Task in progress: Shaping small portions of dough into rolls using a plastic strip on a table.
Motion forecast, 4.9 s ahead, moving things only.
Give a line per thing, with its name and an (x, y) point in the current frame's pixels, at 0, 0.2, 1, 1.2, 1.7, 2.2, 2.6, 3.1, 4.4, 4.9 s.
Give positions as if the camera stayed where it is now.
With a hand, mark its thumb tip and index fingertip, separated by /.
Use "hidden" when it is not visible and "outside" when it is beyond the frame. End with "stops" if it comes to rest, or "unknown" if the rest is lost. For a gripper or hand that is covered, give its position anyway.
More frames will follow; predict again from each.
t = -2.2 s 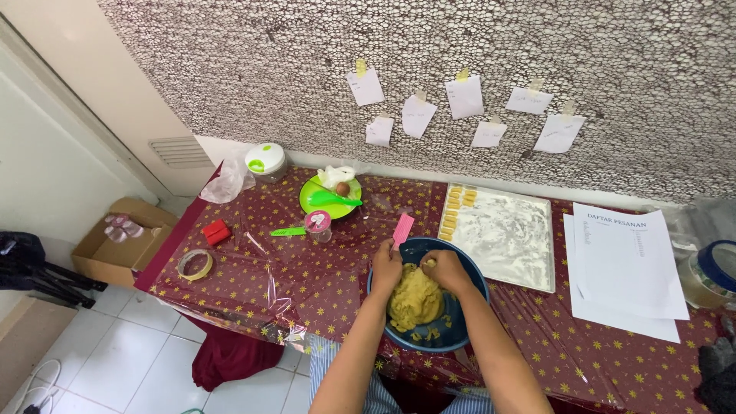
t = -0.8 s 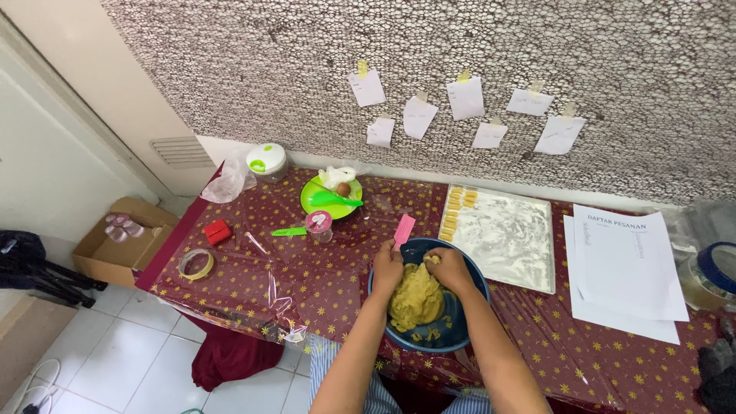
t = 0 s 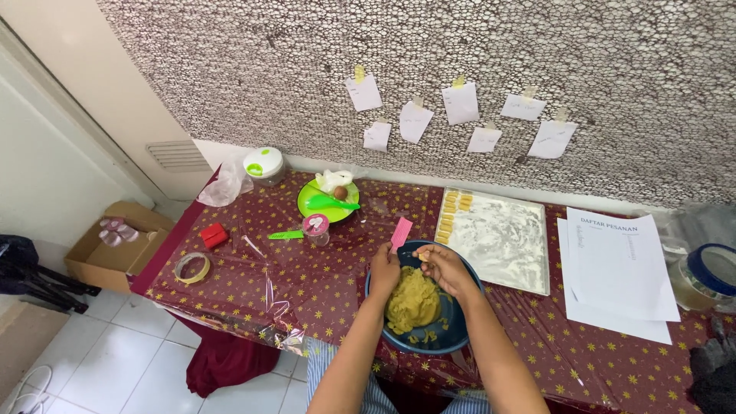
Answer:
pink plastic strip: (401, 232) (401, 233) (404, 235) (404, 236) (404, 238) (404, 238) (404, 238) (405, 239) (411, 245) (414, 250)
small piece of yellow dough: (423, 256) (428, 263) (439, 247) (441, 243) (439, 247) (436, 247) (448, 253) hidden (429, 252) (424, 250)
left hand: (393, 251)/(396, 244) (393, 250)/(396, 244) (395, 253)/(397, 247) (397, 254)/(399, 248) (397, 255)/(399, 249) (397, 256)/(397, 249) (396, 256)/(397, 249) (397, 258)/(398, 251) (400, 261)/(403, 254) (405, 267)/(411, 258)
right hand: (425, 253)/(418, 252) (426, 260)/(421, 258) (462, 231)/(448, 255) (436, 248)/(439, 233) (430, 244)/(425, 248) (442, 239)/(430, 248) (462, 232)/(443, 257) (457, 232)/(446, 261) (425, 250)/(426, 243) (432, 245)/(426, 240)

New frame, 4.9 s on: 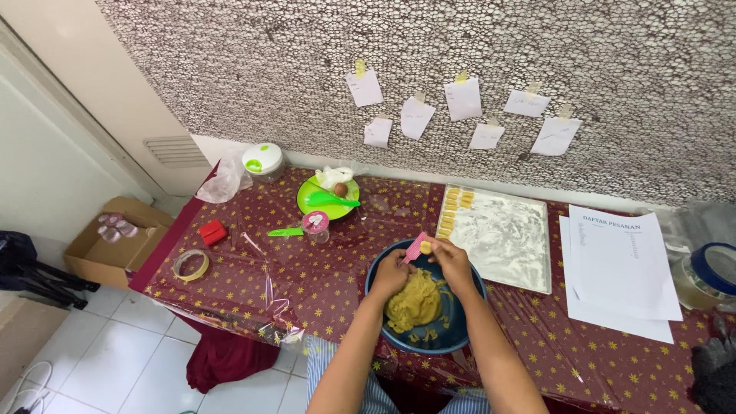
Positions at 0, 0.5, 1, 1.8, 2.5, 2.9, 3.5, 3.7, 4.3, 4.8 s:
pink plastic strip: (415, 247) (416, 249) (419, 249) (422, 247) (426, 248) (426, 249) (430, 250) (428, 246) (432, 250) (428, 252)
small piece of yellow dough: (425, 247) (419, 254) (413, 255) (412, 255) (418, 256) (418, 258) (420, 257) (419, 253) (422, 257) (425, 255)
left hand: (406, 265)/(412, 255) (412, 251)/(416, 259) (418, 257)/(415, 261) (417, 257)/(417, 260) (410, 254)/(415, 264) (414, 253)/(420, 260) (420, 259)/(421, 259) stops
right hand: (433, 242)/(428, 237) (416, 258)/(416, 243) (415, 260)/(411, 245) (417, 250)/(422, 236) (423, 248)/(424, 240) (418, 252)/(424, 239) (422, 253)/(425, 245) (427, 246)/(425, 242) (427, 246)/(424, 248) (438, 239)/(426, 246)

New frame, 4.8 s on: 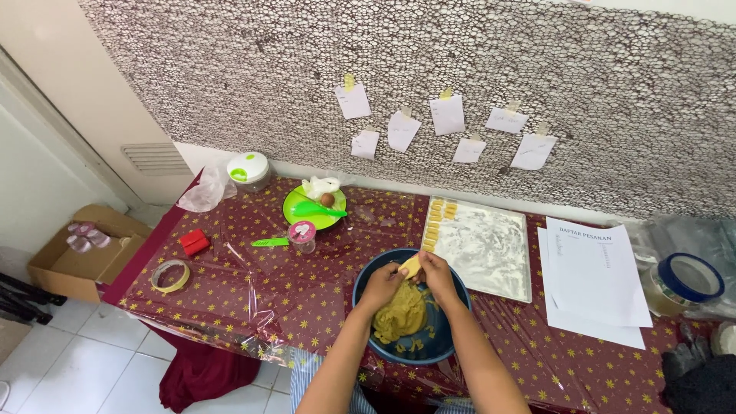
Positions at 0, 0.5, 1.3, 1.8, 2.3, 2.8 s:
right hand: (423, 250)/(411, 257) (399, 265)/(402, 266) (406, 263)/(410, 268) (407, 258)/(409, 264) (419, 251)/(412, 260) (420, 251)/(414, 255)

